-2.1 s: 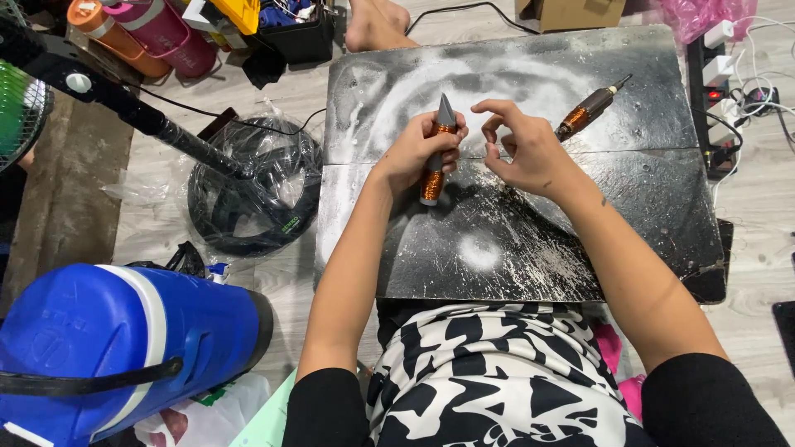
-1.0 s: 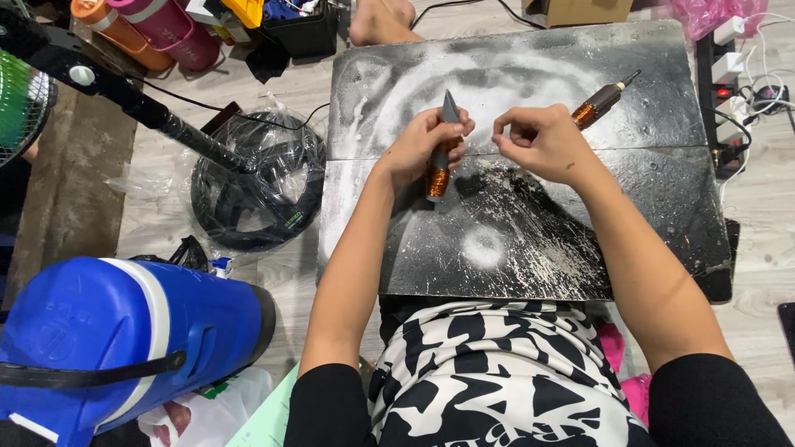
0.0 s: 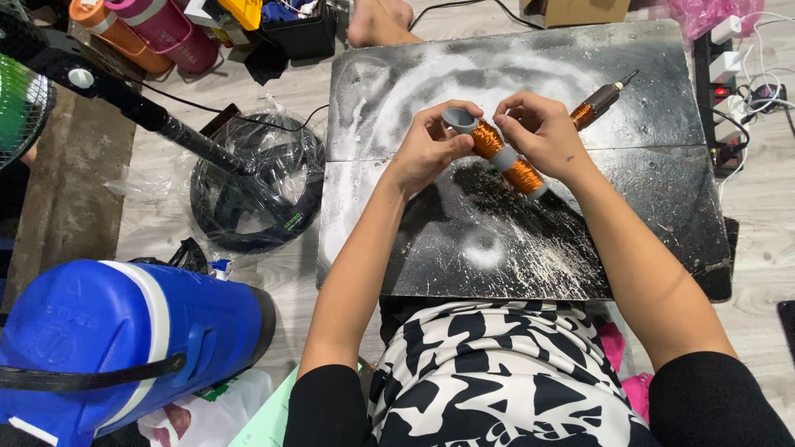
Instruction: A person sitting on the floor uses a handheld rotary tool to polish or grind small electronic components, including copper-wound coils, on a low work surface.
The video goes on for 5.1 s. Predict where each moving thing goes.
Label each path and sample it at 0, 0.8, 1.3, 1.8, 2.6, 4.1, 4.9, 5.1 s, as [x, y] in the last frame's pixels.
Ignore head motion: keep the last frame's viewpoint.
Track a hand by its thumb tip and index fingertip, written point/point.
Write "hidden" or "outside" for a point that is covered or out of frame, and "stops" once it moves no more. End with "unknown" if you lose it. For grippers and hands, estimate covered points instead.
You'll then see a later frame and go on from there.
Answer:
grey pipe wound with copper wire: [496, 151] [458, 102] [464, 132] [456, 130] [458, 125] [448, 126] [445, 140] [443, 140]
left hand: [481, 138]/[483, 107] [470, 111]/[466, 86] [484, 124]/[476, 100] [478, 124]/[469, 108] [483, 124]/[475, 112] [470, 127]/[465, 112] [470, 142]/[464, 115] [464, 127]/[464, 113]
right hand: [502, 119]/[495, 116] [497, 133]/[486, 127] [501, 122]/[492, 118] [506, 118]/[501, 113] [487, 138]/[483, 136] [490, 141]/[487, 111] [497, 135]/[479, 108] [502, 129]/[484, 105]

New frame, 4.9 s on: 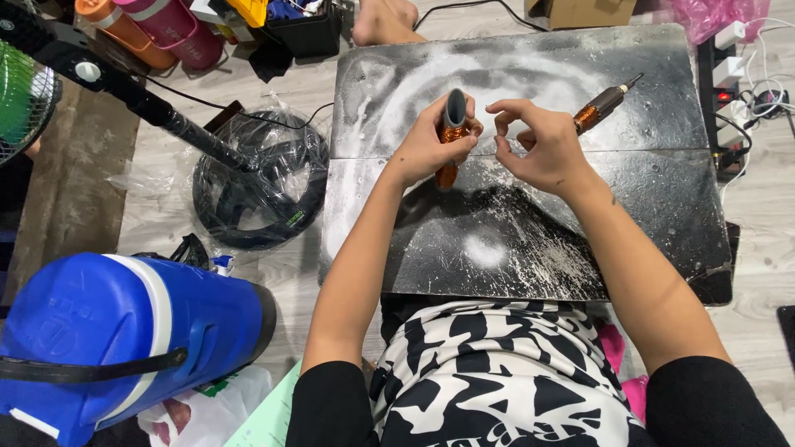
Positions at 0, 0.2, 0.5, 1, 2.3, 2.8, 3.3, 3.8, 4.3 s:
grey pipe wound with copper wire: [451, 138] [449, 138] [456, 139] [483, 148] [473, 104] [471, 134] [451, 124] [414, 107] [399, 121]
left hand: [476, 141]/[471, 114] [470, 126]/[471, 112] [466, 110]/[476, 104] [483, 128]/[495, 111] [484, 114]/[482, 88] [496, 121]/[501, 97] [475, 115]/[467, 94] [434, 89]/[419, 79] [417, 111]/[406, 81]
right hand: [503, 134]/[486, 107] [508, 128]/[491, 104] [513, 112]/[500, 110] [516, 115]/[507, 116] [501, 142]/[490, 139] [508, 128]/[498, 125] [507, 141]/[501, 109] [552, 143]/[544, 105] [558, 77]/[560, 67]

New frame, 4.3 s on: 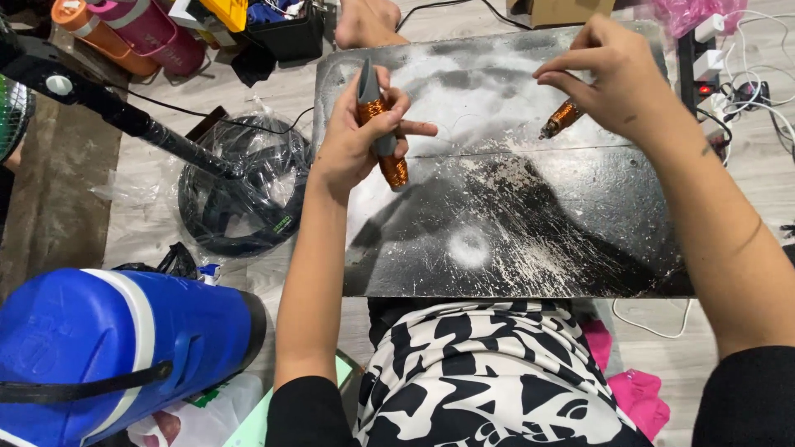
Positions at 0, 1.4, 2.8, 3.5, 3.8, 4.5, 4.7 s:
grey pipe wound with copper wire: [381, 127] [399, 120] [403, 110] [420, 128] [420, 137] stops
left hand: [399, 116]/[388, 86] [423, 112]/[413, 89] [430, 107]/[423, 87] [448, 126]/[434, 101] [446, 137]/[433, 116] [451, 142]/[436, 121] [450, 143]/[435, 122]
right hand: [541, 79]/[542, 69] [710, 252]/[697, 242] [642, 214]/[637, 209] [483, 145]/[466, 127] [476, 157]/[465, 141] [469, 164]/[461, 158] [474, 157]/[466, 148]

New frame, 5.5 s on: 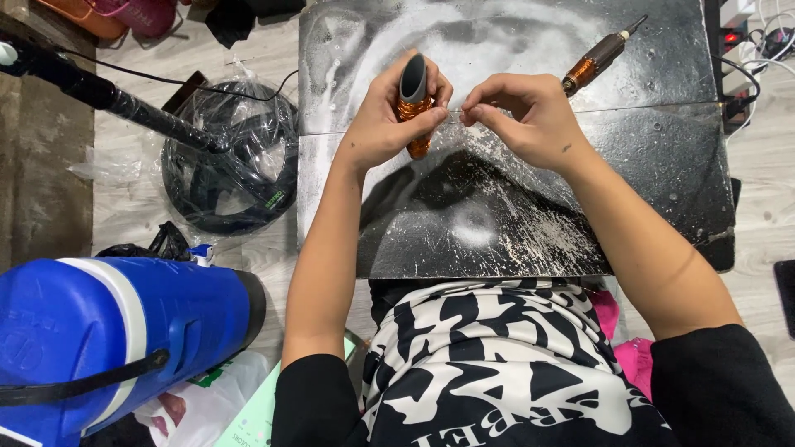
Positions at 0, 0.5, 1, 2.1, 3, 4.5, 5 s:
right hand: [474, 116]/[469, 111] [466, 125]/[463, 114] [470, 126]/[464, 113] [472, 134]/[470, 140] [481, 123]/[488, 118] [481, 104]/[487, 109] [479, 111]/[479, 105]

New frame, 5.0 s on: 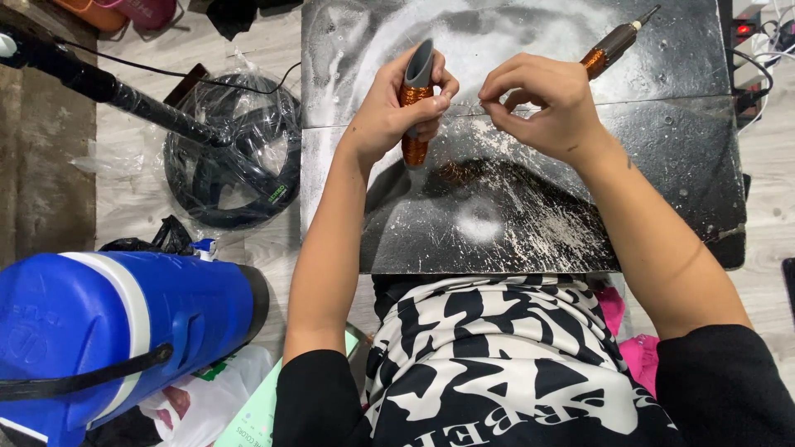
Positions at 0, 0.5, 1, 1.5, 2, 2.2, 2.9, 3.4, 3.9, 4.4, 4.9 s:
grey pipe wound with copper wire: [416, 106] [420, 113] [417, 112] [421, 114] [426, 121] [422, 124] [420, 121] [420, 118] [415, 110] [416, 106] [417, 99]
left hand: [449, 107]/[437, 82] [451, 102]/[445, 79] [451, 101]/[442, 81] [458, 100]/[452, 83] [459, 114]/[452, 94] [454, 115]/[447, 97] [453, 108]/[446, 92] [450, 106]/[443, 87] [451, 94]/[441, 76] [449, 90]/[437, 70] [445, 76]/[430, 59]
right hand: [484, 102]/[484, 96] [488, 103]/[498, 105] [499, 94]/[488, 82] [492, 100]/[484, 103] [486, 101]/[485, 101] [485, 107]/[479, 107] [487, 108]/[475, 100] [485, 108]/[479, 107] [484, 116]/[481, 108] [486, 101]/[480, 79] [484, 104]/[476, 88]

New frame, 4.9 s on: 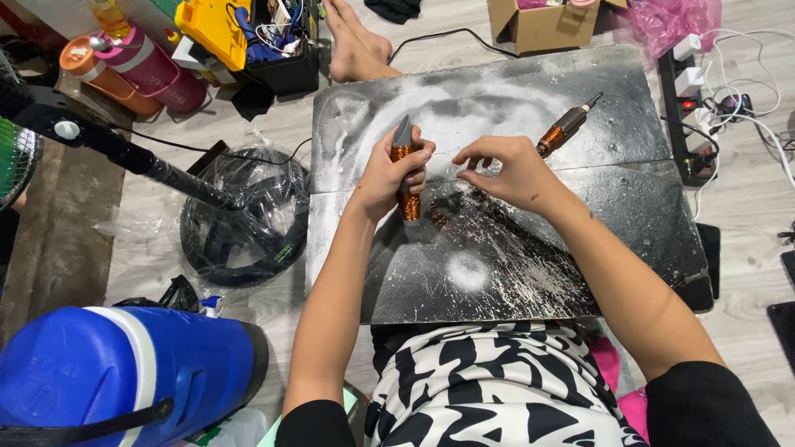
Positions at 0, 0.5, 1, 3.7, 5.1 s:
grey pipe wound with copper wire: [407, 170] [412, 174] [409, 174] [203, 188] [417, 152]
left hand: [430, 152]/[417, 139] [435, 155]/[422, 143] [435, 158]/[425, 145] [228, 161]/[205, 161] [422, 137]/[433, 106]
right hand: [464, 174]/[456, 162] [467, 160]/[456, 153] [472, 155]/[454, 153] [768, 252]/[753, 275] [468, 135]/[472, 135]

